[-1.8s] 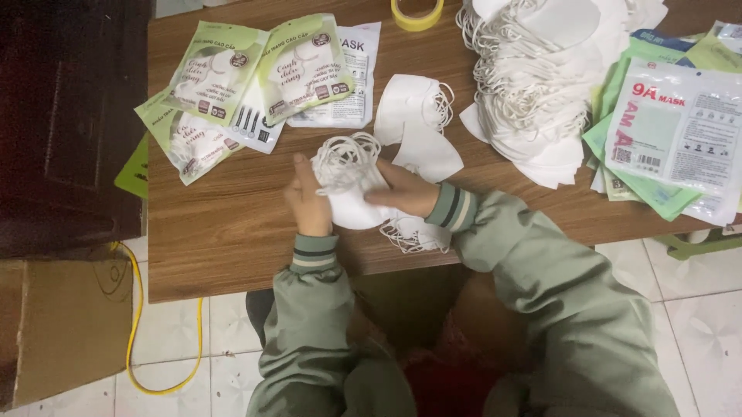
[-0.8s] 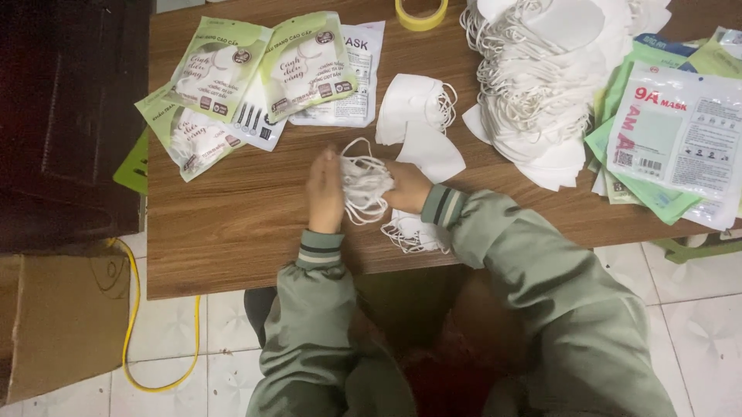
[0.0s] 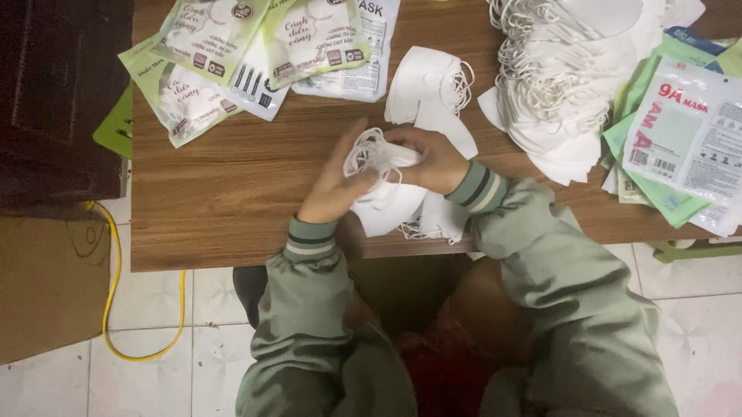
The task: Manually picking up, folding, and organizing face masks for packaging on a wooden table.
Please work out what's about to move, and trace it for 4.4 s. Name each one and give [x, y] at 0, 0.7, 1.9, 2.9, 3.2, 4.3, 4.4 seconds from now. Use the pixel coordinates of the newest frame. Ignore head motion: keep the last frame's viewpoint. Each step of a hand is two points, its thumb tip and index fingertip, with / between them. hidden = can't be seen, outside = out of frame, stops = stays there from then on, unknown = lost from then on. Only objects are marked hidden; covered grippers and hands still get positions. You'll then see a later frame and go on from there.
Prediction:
thick stack of white masks: [384, 183] [367, 151] [363, 174] stops
left hand: [384, 173]/[368, 122] [340, 129]/[332, 115] [322, 127]/[346, 134] [324, 128]/[347, 137] [325, 122]/[350, 134] [324, 127]/[349, 134] [323, 130]/[345, 136]
right hand: [380, 173]/[379, 132] [382, 157]/[381, 121] [391, 162]/[384, 125] [391, 162]/[380, 135] [390, 159]/[376, 135] stops

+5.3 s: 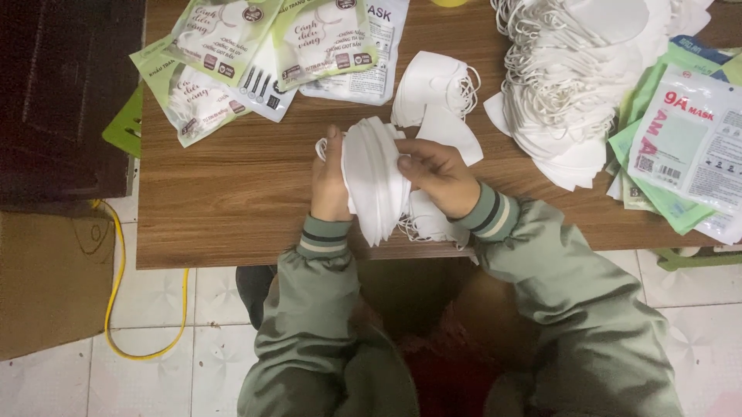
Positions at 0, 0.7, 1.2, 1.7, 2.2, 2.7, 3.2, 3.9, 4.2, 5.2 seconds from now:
right hand: [404, 158]/[389, 142] [404, 157]/[385, 144] [397, 168]/[393, 131] [396, 173]/[385, 147] [395, 167]/[403, 116] [393, 181]/[386, 150] [402, 171]/[392, 150] [391, 181]/[381, 155] [395, 176]/[382, 155] [386, 186]/[377, 153]

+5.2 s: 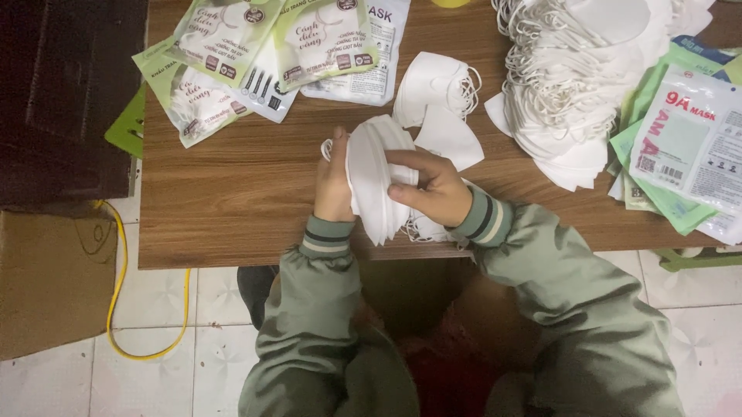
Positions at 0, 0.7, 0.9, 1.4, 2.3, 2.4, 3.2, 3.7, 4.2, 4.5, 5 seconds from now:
left hand: [339, 133]/[362, 141] [340, 130]/[364, 140] [340, 127]/[365, 139] [342, 127]/[367, 138] [342, 132]/[365, 143] [342, 132]/[362, 140] [341, 134]/[364, 144] [341, 138]/[362, 145] [343, 132]/[364, 143] [343, 136]/[365, 144] [352, 125]/[355, 134]
right hand: [388, 188]/[378, 155] [393, 174]/[394, 124] [396, 174]/[382, 149] [395, 179]/[385, 148] [388, 189]/[379, 155] [389, 190]/[383, 155] [392, 184]/[379, 154] [389, 183]/[383, 142] [383, 195]/[377, 148] [389, 181]/[397, 121] [402, 159]/[411, 106]

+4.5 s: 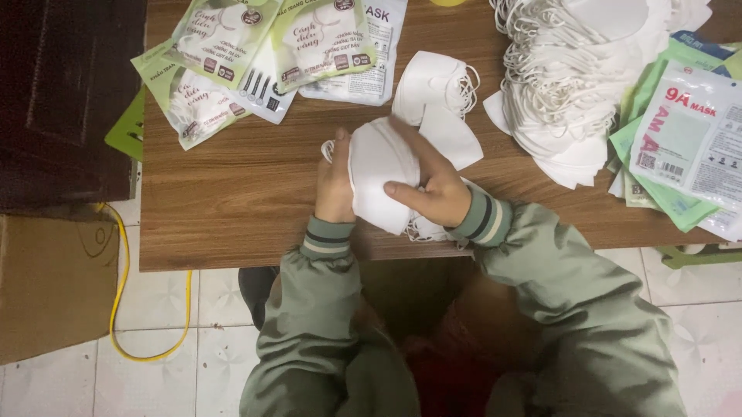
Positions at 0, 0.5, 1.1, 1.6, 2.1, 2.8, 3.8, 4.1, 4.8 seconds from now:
thick stack of white masks: [380, 171] [386, 170] [390, 139] [221, 130] [205, 141] [149, 161] [389, 176] [396, 174] [428, 115]
white 9A mask pouch: [696, 136] [696, 136] [696, 136] [709, 145] [716, 149] [337, 173] [318, 167] [318, 167] [324, 171]
left hand: [341, 139]/[363, 146] [350, 127]/[353, 136] [379, 147]/[361, 121] [228, 169]/[242, 125] [214, 175]/[226, 134] [170, 194]/[173, 157] [381, 176]/[355, 122] [400, 175]/[369, 129] [386, 167]/[362, 134]
right hand: [387, 183]/[395, 123] [401, 161]/[409, 107] [421, 141]/[429, 102] [611, 182]/[654, 138] [659, 179]/[661, 189] [324, 142]/[322, 139] [403, 163]/[370, 138] [390, 177]/[377, 147] [428, 114]/[435, 100]

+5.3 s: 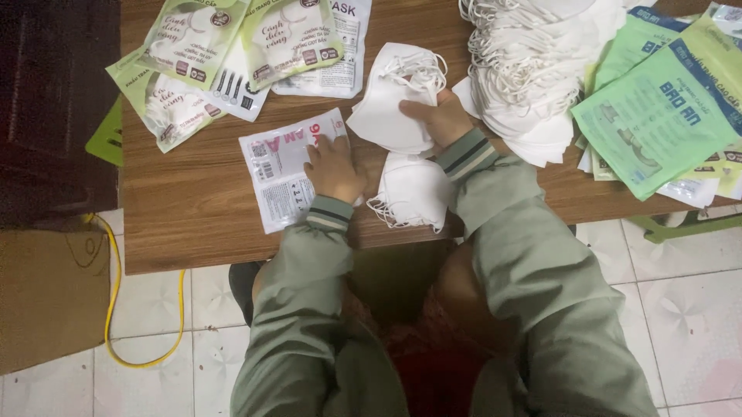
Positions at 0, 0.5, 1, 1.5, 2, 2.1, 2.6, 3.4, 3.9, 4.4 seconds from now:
thick stack of white masks: [397, 101] [388, 154] [366, 210] [368, 209] [369, 208] [368, 208] [366, 206] [368, 201] stops
white 9A mask pouch: [298, 169] [291, 176] [321, 163] [332, 166] [331, 166] [330, 166] [322, 160] [333, 159] [322, 170] [318, 157]
left hand: [356, 169]/[342, 140] [318, 155]/[317, 150] [338, 163]/[342, 150] [338, 171]/[340, 139] [330, 166]/[328, 137] [326, 163]/[325, 138] [315, 149]/[323, 141] [323, 150]/[331, 131] [357, 179]/[356, 164] [284, 155]/[286, 134]
right hand: [394, 105]/[402, 90] [383, 147]/[382, 127] [370, 212]/[331, 161] [372, 205]/[332, 162] [373, 204]/[335, 167] [373, 203]/[334, 164] [374, 203]/[337, 162] [369, 195]/[338, 140] [370, 198]/[337, 147] [376, 189]/[355, 172]

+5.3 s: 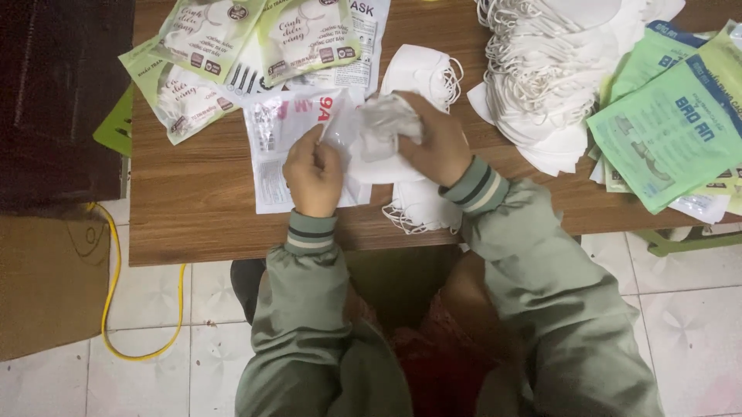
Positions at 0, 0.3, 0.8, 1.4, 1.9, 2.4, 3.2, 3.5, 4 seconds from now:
thick stack of white masks: [380, 137] [381, 148] [357, 147] hidden hidden hidden hidden hidden hidden
white 9A mask pouch: [304, 148] [329, 145] [351, 164] [293, 153] [218, 166] [185, 113] [206, 159] stops
small stack of white masks: [423, 206] [423, 206] [423, 206] [423, 206] [423, 206] [423, 206] [422, 200] [443, 168] [445, 160]
folded white mask: [434, 133] [434, 133] [434, 133] [434, 133] [434, 133] [434, 133] [434, 133] [455, 106] [435, 92]
left hand: [321, 145]/[318, 128] [371, 153]/[364, 134] [399, 177]/[398, 184] [260, 154]/[232, 135] [198, 179]/[146, 169] [189, 185]/[140, 178] [257, 159]/[258, 144] [297, 154]/[299, 139] [371, 121]/[377, 120]
right hand: [390, 140]/[391, 94] [371, 155]/[373, 126] [367, 150]/[359, 141] [399, 294]/[377, 263] [298, 251]/[292, 153] [239, 174]/[249, 153] [437, 219]/[427, 166] [444, 189]/[457, 139] [442, 102]/[455, 58]

